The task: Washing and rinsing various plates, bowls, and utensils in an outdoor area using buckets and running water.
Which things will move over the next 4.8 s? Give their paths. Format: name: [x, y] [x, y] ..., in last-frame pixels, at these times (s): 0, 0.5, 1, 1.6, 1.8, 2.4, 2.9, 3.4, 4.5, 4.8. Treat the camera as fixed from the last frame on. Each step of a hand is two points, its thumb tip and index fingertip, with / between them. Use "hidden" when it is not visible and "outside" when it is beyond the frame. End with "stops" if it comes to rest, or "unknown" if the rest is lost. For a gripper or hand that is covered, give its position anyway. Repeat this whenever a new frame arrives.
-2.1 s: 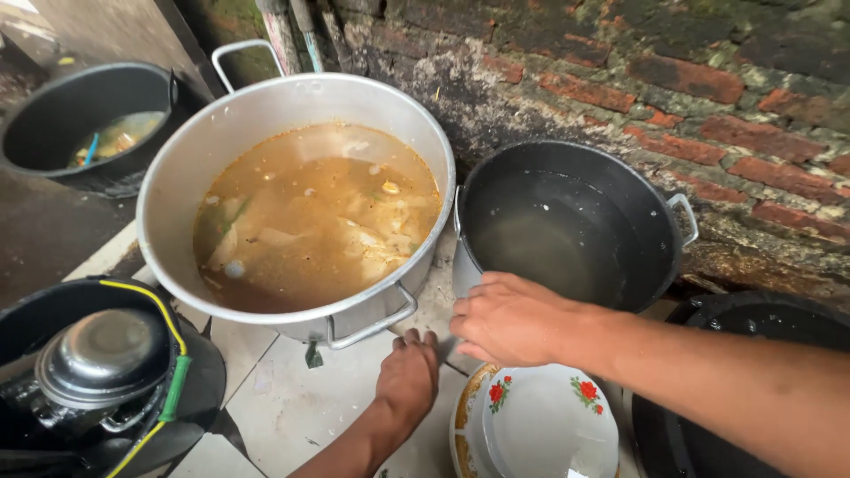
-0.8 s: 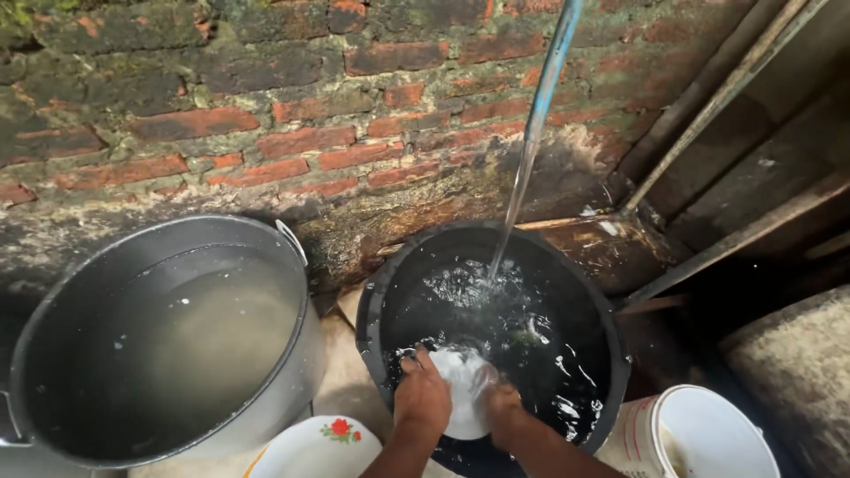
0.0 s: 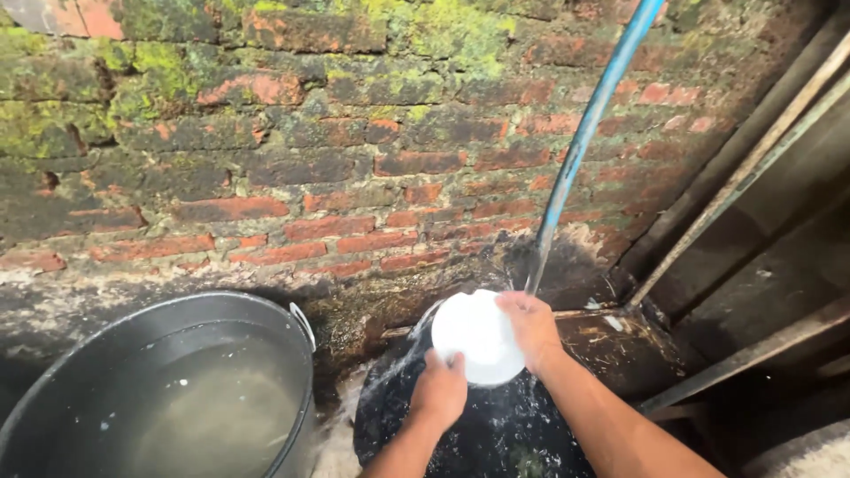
small white saucer: [478, 337] [455, 359] outside hidden hidden hidden hidden hidden hidden hidden
white plate with red flowers: outside outside outside outside outside outside outside outside outside [480, 426]
left hand: [460, 356]/[442, 362] [426, 355]/[408, 339] outside unknown
right hand: [499, 301]/[497, 303] [459, 324]/[459, 323] outside unknown

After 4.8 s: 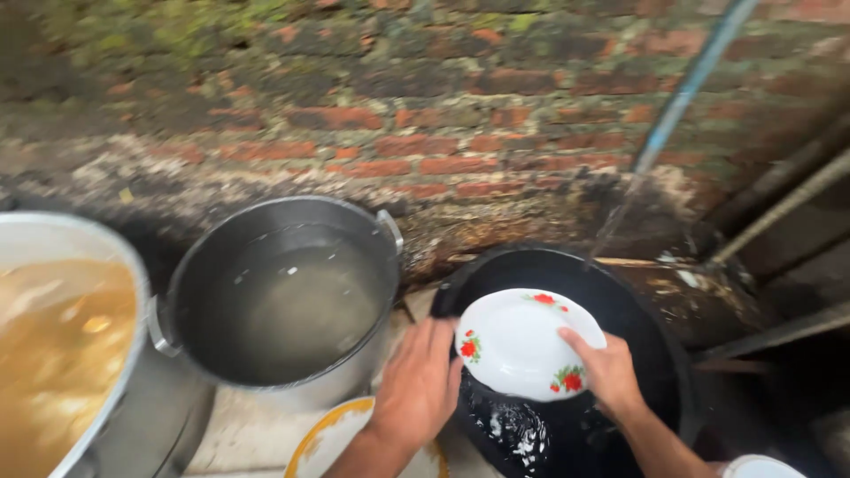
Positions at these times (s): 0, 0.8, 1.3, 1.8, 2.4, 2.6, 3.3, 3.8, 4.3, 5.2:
white plate with red flowers: [529, 344] [584, 322] [563, 238] [613, 301] [577, 265] [568, 249] [585, 226] [603, 272] [595, 270] hidden
left hand: [459, 363]/[454, 324] [516, 343]/[504, 347] [512, 257]/[477, 246] [617, 233]/[631, 222] [516, 242]/[500, 232] [507, 276]/[485, 262] [539, 266]/[506, 261] [561, 242]/[546, 223] [543, 238]/[547, 217] outside
right hand: [560, 337]/[557, 335] [609, 282]/[629, 284] [606, 208]/[593, 228] [606, 337]/[608, 335] [617, 262]/[617, 252] [601, 217]/[600, 206] [623, 198]/[616, 207] [628, 298]/[616, 291] [620, 283]/[613, 281] outside

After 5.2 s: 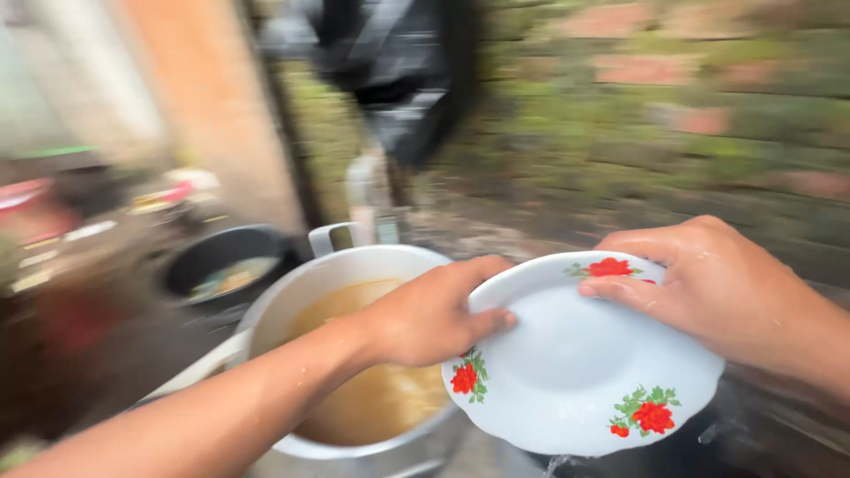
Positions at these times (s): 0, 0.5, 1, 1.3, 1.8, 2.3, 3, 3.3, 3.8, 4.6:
white plate with red flowers: [582, 353] [87, 431] [33, 436] [54, 446] [88, 465] [80, 450] hidden hidden hidden hidden
left hand: [511, 324]/[516, 297] [33, 430]/[112, 327] outside/[49, 400] [76, 463]/[93, 402] outside/[114, 427] [221, 372]/[207, 356] outside outside outside outside
right hand: [583, 291]/[593, 284] [153, 349]/[151, 336] [106, 429]/[79, 395] [111, 451]/[96, 412] [135, 471]/[113, 439] [258, 364]/[260, 353] outside outside outside outside

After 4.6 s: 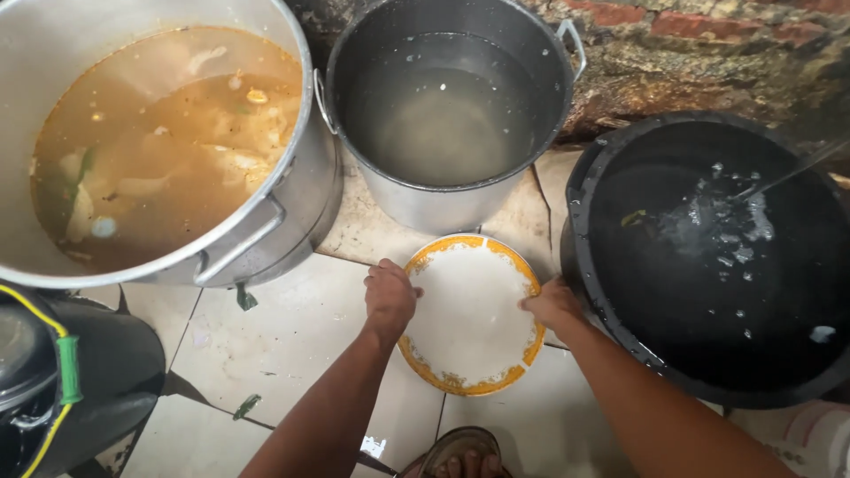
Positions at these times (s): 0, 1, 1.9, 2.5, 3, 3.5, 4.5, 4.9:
yellow-rimmed white plate: [469, 315] [546, 251] [699, 293] [656, 246] [702, 229] stops
yellow-rimmed white plate: hidden [468, 299] [468, 299] [468, 299] [468, 299] [482, 303] [683, 292] [694, 261]
left hand: [423, 292]/[386, 274] [508, 304]/[522, 273] [645, 238]/[635, 193] [577, 265]/[579, 236] [451, 265]/[442, 241] [450, 247]/[452, 240] [640, 239]/[633, 227] [633, 273]/[624, 265]
right hand: [520, 305]/[550, 290] [530, 253]/[520, 236] [757, 264]/[762, 283] [693, 296]/[706, 304] [588, 254]/[584, 251] [506, 272]/[533, 231] [684, 277]/[670, 286] [687, 289]/[684, 304]

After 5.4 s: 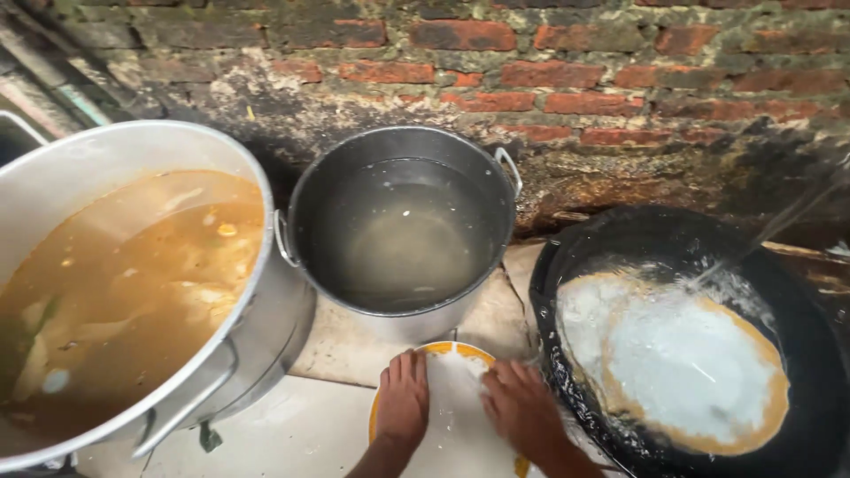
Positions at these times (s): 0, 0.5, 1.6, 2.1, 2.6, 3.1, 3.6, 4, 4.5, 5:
yellow-rimmed white plate: [452, 414] [447, 427] [637, 387] [680, 338] [680, 338] [680, 338] [680, 338] [680, 338] hidden hidden
yellow-rimmed white plate: hidden hidden [451, 407] [451, 407] [451, 407] [452, 423] [471, 411] [609, 378] [668, 345] [675, 334]
left hand: [422, 389]/[419, 351] [413, 395]/[397, 361] [583, 307]/[586, 294] [597, 359]/[596, 337] [424, 398]/[407, 356] [416, 392]/[395, 362] [420, 393]/[417, 378] [557, 300]/[556, 273] [604, 323]/[607, 303] [470, 363]/[473, 340]
right hand: [487, 399]/[491, 382] [489, 409]/[513, 375] [654, 352]/[646, 359] [625, 376]/[660, 343] [481, 393]/[492, 351] [495, 410]/[519, 380] [522, 397]/[531, 384] [636, 332]/[629, 324] [713, 374]/[729, 382] [501, 375]/[506, 372]

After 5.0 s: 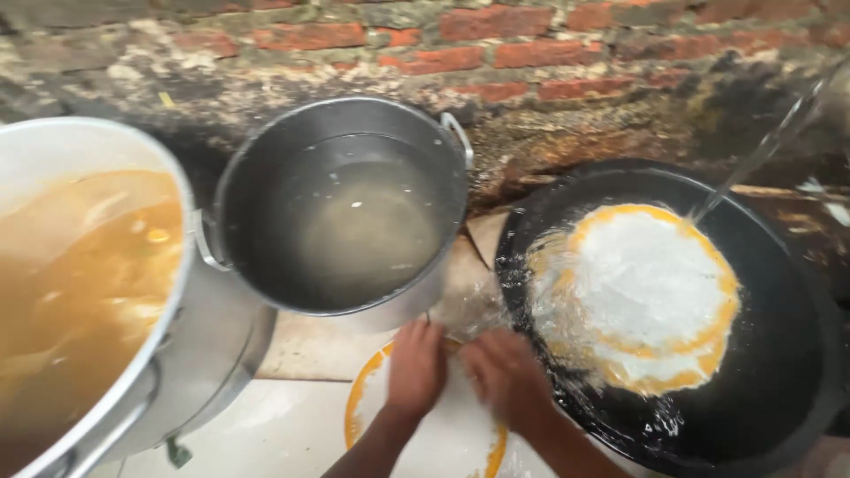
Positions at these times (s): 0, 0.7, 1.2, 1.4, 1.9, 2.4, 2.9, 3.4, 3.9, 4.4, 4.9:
yellow-rimmed white plate: [428, 418] [419, 420] [436, 378] [557, 363] [627, 315] [624, 285] [624, 285] [624, 285] [624, 285] [624, 285] hidden
yellow-rimmed white plate: hidden hidden [434, 429] [434, 429] [434, 429] [434, 429] [417, 415] [408, 402] [553, 362] [620, 306] [632, 280]
left hand: [440, 350]/[441, 325] [373, 389]/[359, 363] [389, 347]/[382, 320] [506, 285]/[494, 256] [571, 286]/[573, 253] [470, 336]/[472, 314] [373, 393]/[352, 364] [351, 372]/[348, 339] [494, 286]/[484, 265] [565, 316]/[552, 268] [480, 334]/[478, 305]
right hand: [472, 360]/[477, 356] [466, 382]/[484, 354] [519, 350]/[517, 354] [603, 294]/[594, 307] [677, 324]/[692, 327] [500, 338]/[503, 336] [455, 381]/[469, 347] [460, 379]/[484, 348] [589, 306]/[606, 301] [656, 366]/[667, 365] [510, 333]/[518, 324]

